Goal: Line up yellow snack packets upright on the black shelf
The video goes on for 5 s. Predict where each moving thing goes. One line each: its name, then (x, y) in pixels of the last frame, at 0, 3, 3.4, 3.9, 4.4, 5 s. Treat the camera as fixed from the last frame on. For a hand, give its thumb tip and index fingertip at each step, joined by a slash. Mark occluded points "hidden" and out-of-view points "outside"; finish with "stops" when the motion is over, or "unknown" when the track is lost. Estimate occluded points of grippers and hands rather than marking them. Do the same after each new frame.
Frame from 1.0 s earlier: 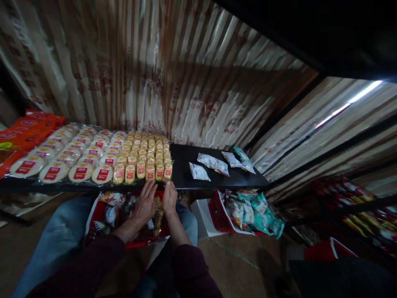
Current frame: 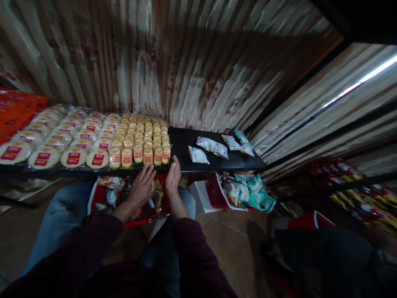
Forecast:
yellow snack packet with red label: (159, 196) (141, 199) (140, 199) (139, 199) (138, 196) (134, 198)
left hand: (150, 183)/(157, 172) (137, 203)/(137, 197) (137, 206)/(138, 195) (139, 209)/(138, 197) (137, 204)/(136, 198) (131, 204)/(135, 201)
right hand: (175, 164)/(173, 157) (144, 200)/(146, 190) (143, 201)/(147, 190) (143, 201)/(146, 194) stops

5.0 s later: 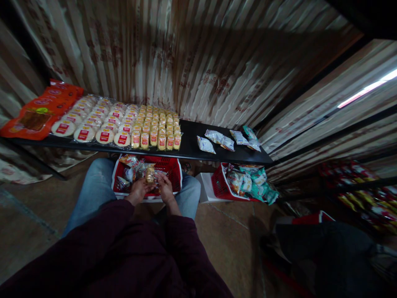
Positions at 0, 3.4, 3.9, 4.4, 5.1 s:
yellow snack packet with red label: (150, 175) (158, 172) (158, 170) (157, 168) (157, 162)
left hand: (147, 180)/(150, 178) (153, 180)/(153, 178) (153, 178)/(153, 174) (153, 176)/(153, 173) (152, 171)/(152, 166)
right hand: (158, 177)/(158, 174) (158, 178)/(159, 172) (159, 175)/(160, 169) (158, 173)/(159, 167) (158, 168)/(159, 162)

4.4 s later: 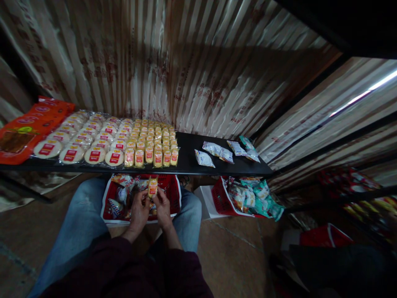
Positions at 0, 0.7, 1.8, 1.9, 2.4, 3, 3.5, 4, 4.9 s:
yellow snack packet with red label: (153, 188) (152, 182) (151, 161) (151, 161) (149, 161) (149, 158) (149, 157) (149, 156) (151, 160)
left hand: (147, 198)/(148, 193) (146, 192)/(147, 186) (145, 176)/(148, 162) (145, 176)/(148, 162) (144, 176)/(147, 161) (148, 173)/(153, 164) (148, 170)/(154, 160) (148, 170)/(155, 159) (151, 171)/(152, 161)
right hand: (153, 195)/(154, 187) (153, 189)/(154, 181) (153, 169)/(154, 162) (152, 169)/(153, 162) (151, 168)/(152, 162) (152, 168)/(152, 162) (166, 159)/(173, 150) (160, 157)/(169, 147) (161, 157)/(170, 148)

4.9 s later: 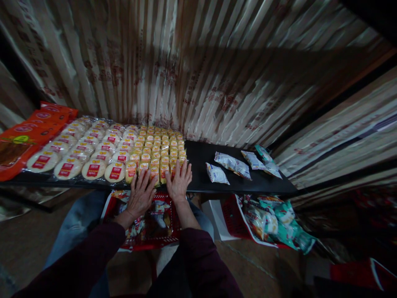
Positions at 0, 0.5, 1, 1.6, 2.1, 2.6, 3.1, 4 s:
yellow snack packet with red label: (167, 220) (167, 220) (167, 220) (167, 220) (167, 220) (161, 239) (152, 236) (153, 224)
left hand: (155, 190)/(157, 177) (154, 187)/(159, 174) (156, 187)/(158, 173) (157, 185)/(159, 171) (153, 195)/(157, 180) (141, 233)/(144, 234) (145, 238)/(150, 224) (153, 219)/(152, 221)

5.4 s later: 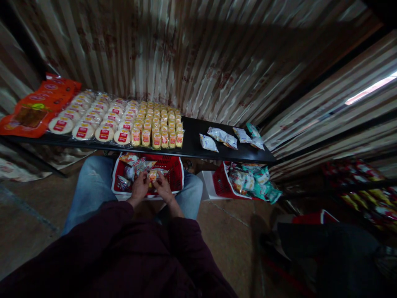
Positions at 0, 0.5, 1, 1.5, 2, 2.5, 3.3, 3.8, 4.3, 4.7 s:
yellow snack packet with red label: (153, 176) (153, 179) (152, 179) (153, 177) (155, 174) (151, 172) (150, 175) (151, 174) (157, 171) (168, 170)
right hand: (153, 181)/(156, 171) (154, 184)/(154, 173) (154, 184)/(153, 174) (154, 182)/(154, 174) (156, 180)/(156, 172) (156, 181)/(155, 174) (157, 179)/(155, 175) (157, 178)/(155, 174) (158, 177)/(158, 172) (167, 175)/(168, 171)

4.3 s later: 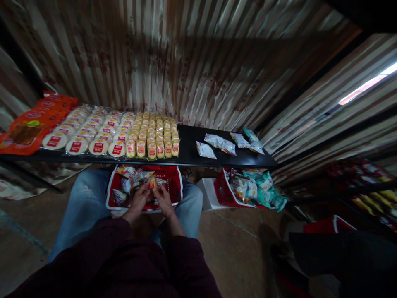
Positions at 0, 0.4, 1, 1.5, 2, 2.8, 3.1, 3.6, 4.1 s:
yellow snack packet with red label: (152, 183) (163, 182) (176, 173) (183, 163) (182, 154) (179, 153) stops
left hand: (150, 190)/(150, 183) (158, 191)/(161, 182) (168, 185)/(173, 177) (175, 173)/(180, 165) (175, 163)/(180, 154) (175, 164)/(180, 156) (175, 163)/(180, 155) (173, 162)/(179, 155) (171, 164)/(178, 155)
right hand: (154, 189)/(154, 184) (164, 187)/(165, 182) (178, 178)/(179, 172) (184, 166)/(186, 161) (183, 157)/(185, 152) (182, 155)/(183, 151) (182, 155)/(182, 151) (180, 154)/(183, 146) (180, 154)/(182, 146)

